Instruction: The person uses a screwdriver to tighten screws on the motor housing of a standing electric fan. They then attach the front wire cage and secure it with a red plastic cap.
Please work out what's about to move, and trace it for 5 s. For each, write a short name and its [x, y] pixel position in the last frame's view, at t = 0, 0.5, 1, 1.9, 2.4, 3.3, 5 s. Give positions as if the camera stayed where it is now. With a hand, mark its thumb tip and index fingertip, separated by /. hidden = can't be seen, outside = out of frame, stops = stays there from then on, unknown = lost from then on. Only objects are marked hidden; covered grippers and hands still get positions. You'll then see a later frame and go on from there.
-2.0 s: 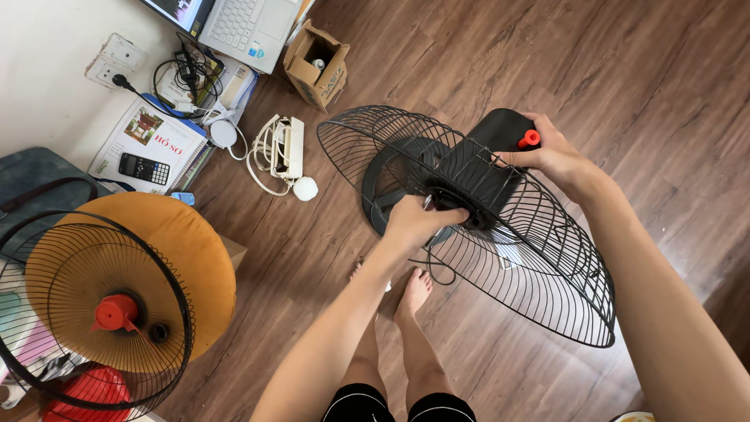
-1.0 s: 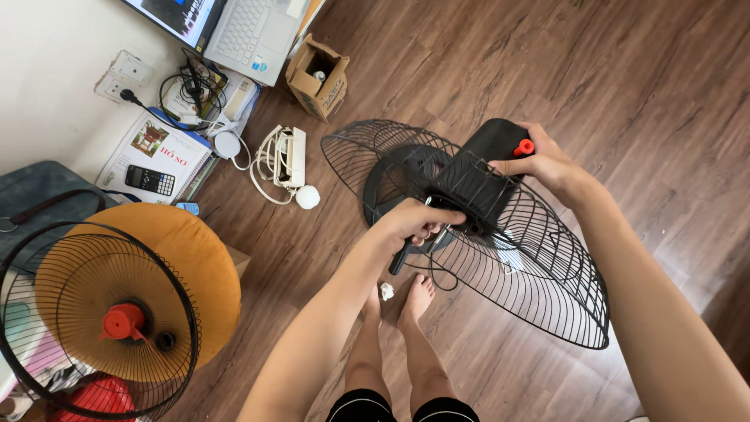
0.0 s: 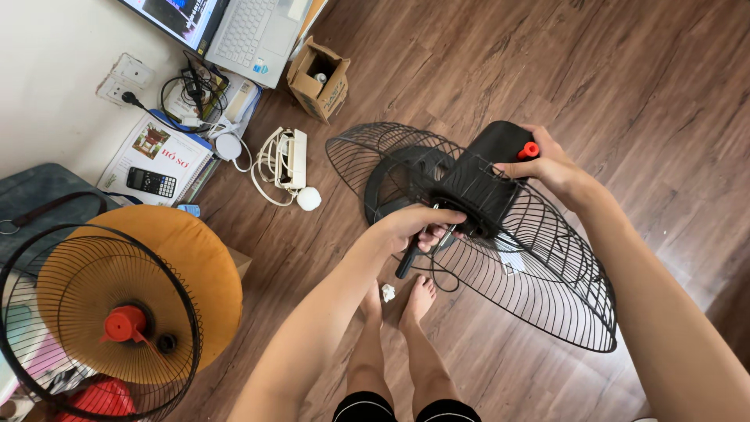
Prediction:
black-handled screwdriver: [409, 257] [440, 213] [437, 214] [448, 221] [395, 255] hidden [330, 337]
left hand: [460, 220]/[458, 237] [470, 233]/[442, 232] [468, 234]/[444, 231] [476, 238]/[455, 232] [484, 245]/[449, 237] [471, 246]/[438, 242] [337, 270]/[345, 285]
right hand: [498, 171]/[513, 132] [498, 173]/[514, 133] [497, 177]/[517, 138] [503, 179]/[520, 140] [505, 180]/[523, 140] [498, 182]/[525, 144] [495, 245]/[530, 207]

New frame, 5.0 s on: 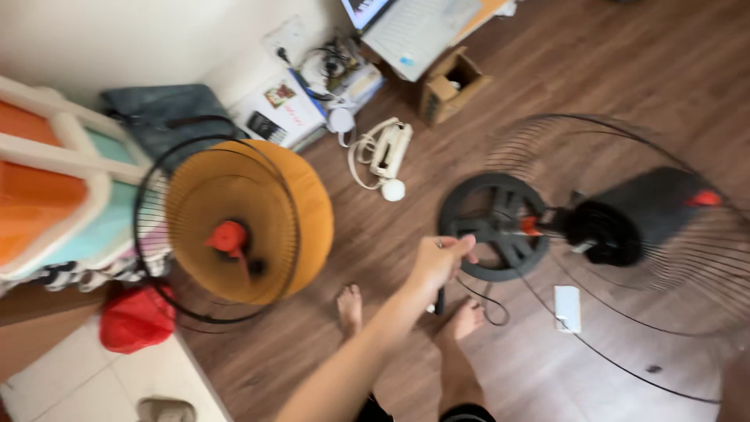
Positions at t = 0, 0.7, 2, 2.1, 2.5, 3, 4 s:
black-handled screwdriver: [439, 298] [253, 293] [246, 284] hidden hidden hidden hidden
red plastic fan blade hub: [229, 237] [229, 237] [226, 217] [234, 209] [361, 210] [513, 267] [544, 263]
small black plastic cap nut: [257, 267] [257, 267] hidden hidden [392, 233] [528, 299] [549, 293]
left hand: [473, 240]/[472, 258] [247, 251]/[249, 247] [257, 235]/[259, 244] [271, 231]/[271, 242] [378, 255]/[369, 248] [503, 270]/[495, 237] [522, 264]/[533, 237]
right hand: [730, 258]/outside [276, 233]/[276, 230] [260, 225]/[267, 234] [261, 220]/[270, 229] [373, 226]/[377, 225] [508, 281]/[513, 273] [529, 278]/[551, 273]

